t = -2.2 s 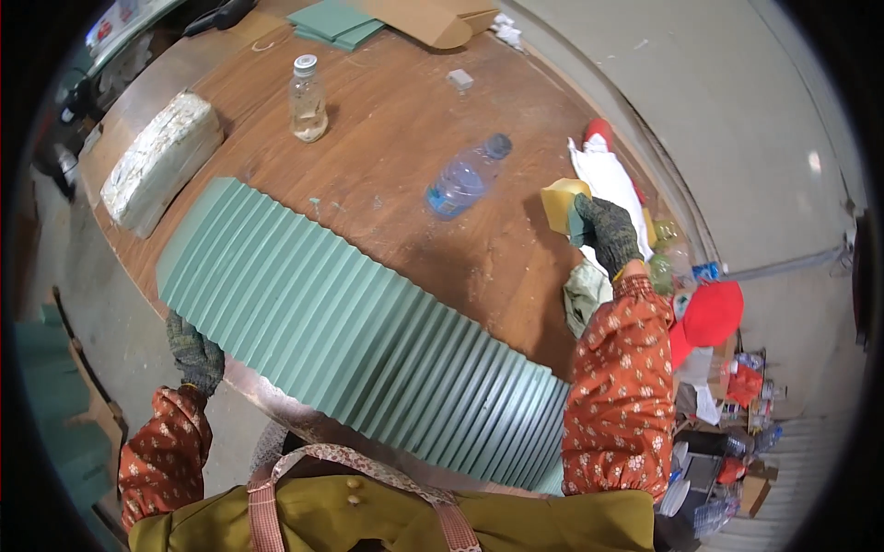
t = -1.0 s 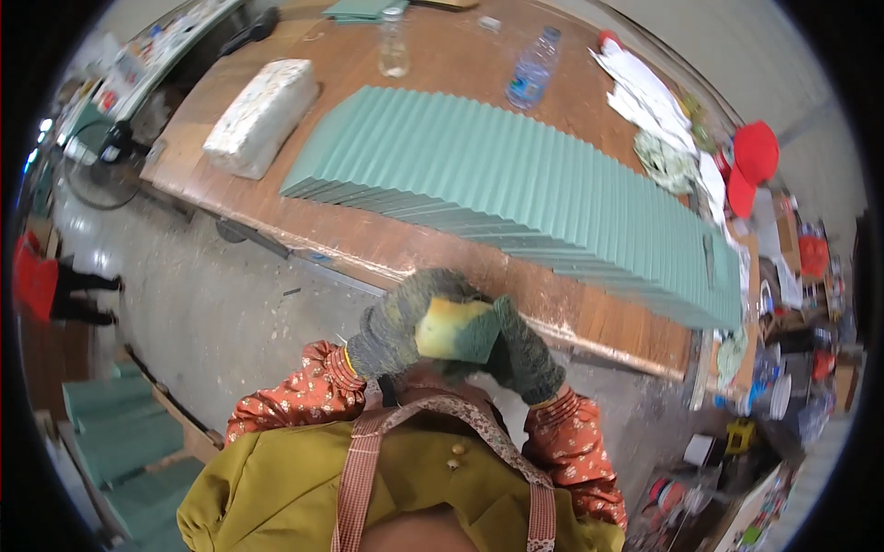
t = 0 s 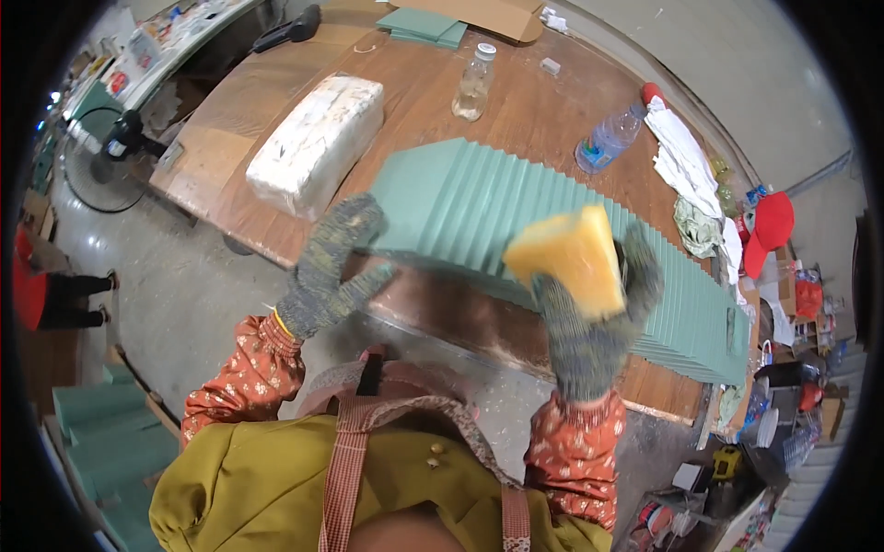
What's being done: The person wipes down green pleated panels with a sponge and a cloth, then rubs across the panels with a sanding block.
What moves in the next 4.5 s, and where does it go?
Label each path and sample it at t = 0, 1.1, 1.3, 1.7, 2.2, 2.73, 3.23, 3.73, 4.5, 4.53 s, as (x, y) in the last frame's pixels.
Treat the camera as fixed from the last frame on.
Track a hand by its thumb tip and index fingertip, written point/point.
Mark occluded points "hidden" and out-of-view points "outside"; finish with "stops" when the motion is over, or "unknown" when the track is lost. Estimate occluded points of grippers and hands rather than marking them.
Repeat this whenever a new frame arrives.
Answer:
yellow sponge: (569, 258) (445, 285) (482, 221) (465, 264) (476, 286) (498, 301) (505, 296) (543, 111) (526, 125) (523, 124)
left hand: (383, 271)/(375, 216) (406, 274)/(403, 213) (413, 270)/(409, 214) (402, 275)/(402, 215) (398, 274)/(401, 214) (399, 269)/(399, 213) (398, 269)/(395, 213) (395, 267)/(397, 213) (445, 166)/(463, 153) (442, 164)/(460, 151)
right hand: (551, 278)/(634, 239) (455, 312)/(436, 255) (490, 249)/(474, 196) (465, 292)/(460, 241) (484, 306)/(475, 252) (494, 309)/(493, 256) (518, 300)/(501, 257) (528, 132)/(550, 90) (520, 152)/(534, 111) (517, 152)/(534, 112)

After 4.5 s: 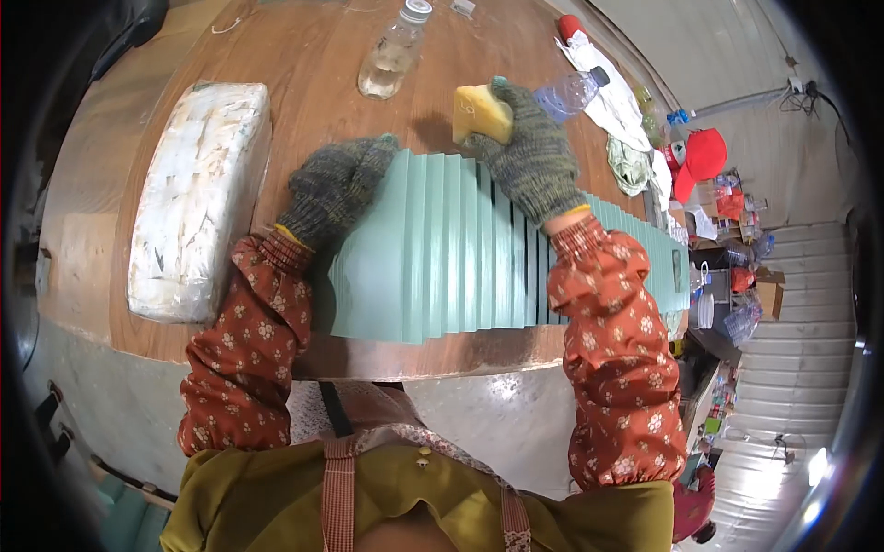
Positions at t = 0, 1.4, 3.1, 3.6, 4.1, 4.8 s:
yellow sponge: (481, 113) (444, 91) (518, 299) (503, 178) (506, 265) (555, 186)
left hand: (369, 171)/(387, 147) (399, 169)/(384, 170) (379, 171)/(389, 138) (374, 168)/(380, 147) (371, 147)/(367, 154) (329, 170)/(355, 140)
right hand: (474, 151)/(494, 96) (442, 117)/(452, 64) (485, 334)/(525, 274) (492, 206)/(523, 152) (501, 287)/(518, 234) (541, 208)/(567, 164)

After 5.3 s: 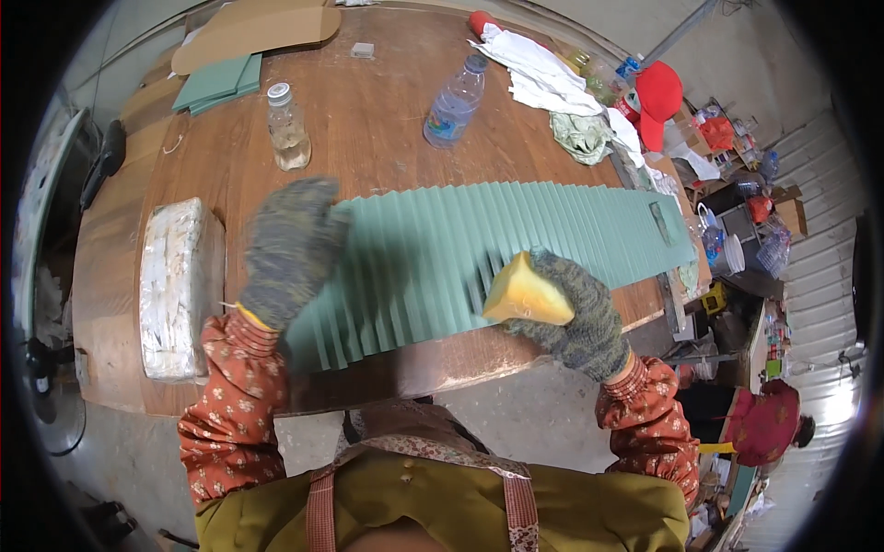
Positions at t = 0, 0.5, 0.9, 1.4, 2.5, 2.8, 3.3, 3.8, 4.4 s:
yellow sponge: (525, 293) (437, 105) (503, 220) (330, 249) (408, 241) (508, 199) (604, 259) (599, 394) (510, 409)
green sanding block: (663, 222) (663, 222) (663, 222) (663, 222) (663, 222) (663, 222) (653, 261) (618, 311) (574, 311)
left hand: (336, 218)/(326, 179) (386, 239)/(362, 188) (388, 206)/(369, 175) (245, 281)/(219, 233) (342, 231)/(321, 180) (473, 180)/(467, 156) (545, 250)/(520, 196) (628, 366)/(594, 263) (544, 378)/(510, 303)
right hand: (516, 328)/(527, 265) (438, 122)/(446, 74) (488, 237)/(509, 165) (658, 229)/(686, 211) (696, 267)/(722, 251) (706, 262)/(712, 253) (642, 289)/(666, 246) (627, 322)/(639, 268) (601, 330)/(595, 275)

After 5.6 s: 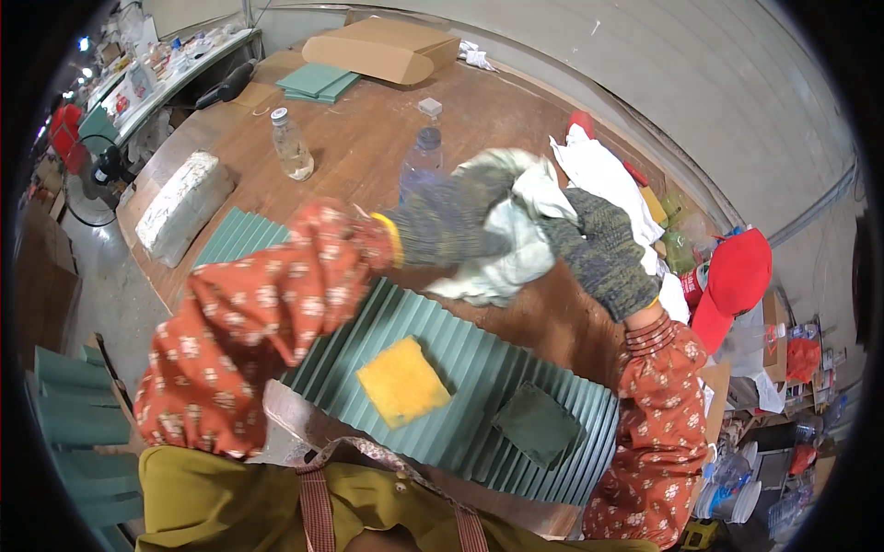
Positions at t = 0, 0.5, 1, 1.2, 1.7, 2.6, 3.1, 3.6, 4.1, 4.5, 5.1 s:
stained pale green cloth: (514, 228) (544, 222) (614, 277) (612, 279) (494, 316) (510, 391) (508, 343) (397, 362) (373, 418) (379, 425) (404, 352)
plastic bottle with blue label: (423, 168) (423, 168) (438, 175) (422, 137) (371, 173) (472, 297) (468, 177) (457, 181) stops
left hand: (512, 245)/(513, 159) (450, 259)/(454, 232) (466, 191)/(447, 156) (420, 161)/(445, 91) (341, 133)/(386, 64) (447, 266)/(541, 222) (474, 192)/(480, 152) (369, 246)/(392, 237) (367, 290)/(404, 264) (376, 276)/(390, 256) (386, 276)/(395, 263)
right hand: (551, 230)/(557, 199) (536, 251)/(564, 214) (596, 260)/(638, 215) (581, 265)/(627, 210) (447, 292)/(471, 248) (520, 406)/(546, 371) (518, 350)/(565, 307) (382, 343)/(422, 297) (375, 355)/(394, 344) (369, 335)/(388, 320) (396, 268)/(409, 260)

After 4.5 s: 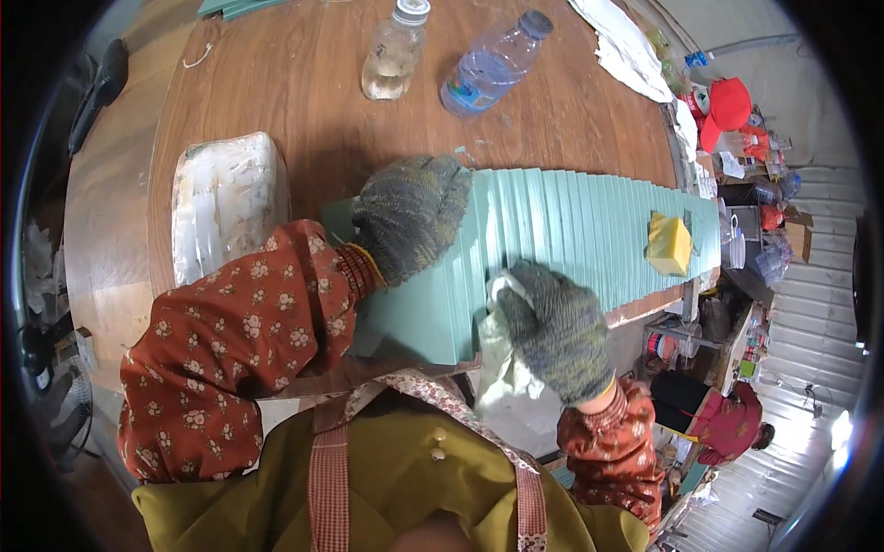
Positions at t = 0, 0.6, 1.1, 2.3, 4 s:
stained pale green cloth: (507, 338) (488, 257) (504, 324) (441, 222) (437, 174)
left hand: (457, 209)/(463, 180) (462, 202)/(461, 181) (465, 195)/(470, 162) (406, 246)/(447, 202) (397, 198)/(431, 163)
right hand: (511, 282)/(512, 254) (502, 199)/(506, 183) (517, 266)/(516, 247) (294, 307)/(294, 259) (246, 294)/(248, 245)

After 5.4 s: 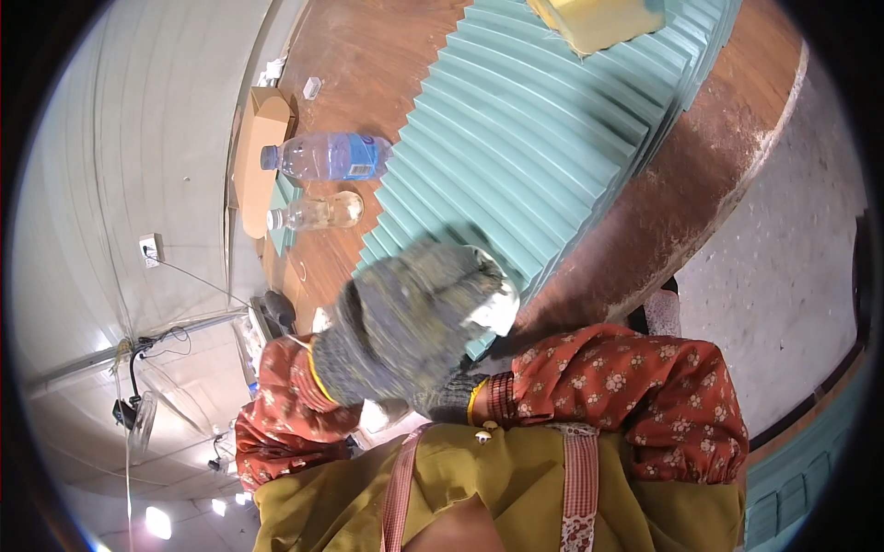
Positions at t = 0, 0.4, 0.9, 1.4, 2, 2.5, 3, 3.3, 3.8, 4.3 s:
yellow sponge: (597, 19) (597, 19) (597, 19) (597, 19) (487, 0) (398, 79) stops
green sanding block: hidden hidden hidden hidden outside outside (629, 13) (644, 41) (414, 136) (410, 93)
stained pale green cloth: (492, 297) (460, 267) (364, 128) (402, 119) stops
left hand: (467, 326)/(488, 277) (436, 300)/(452, 260) (347, 148)/(345, 115) (413, 110)/(362, 55) (552, 23)/outside (519, 7)/outside (481, 35)/(493, 23) (643, 172)/(521, 104) (412, 365)/(400, 357) (419, 343)/(409, 336)
right hand: (404, 381)/(406, 365) (414, 383)/(413, 359) (433, 362)/(421, 332) (682, 204)/(660, 133) unknown

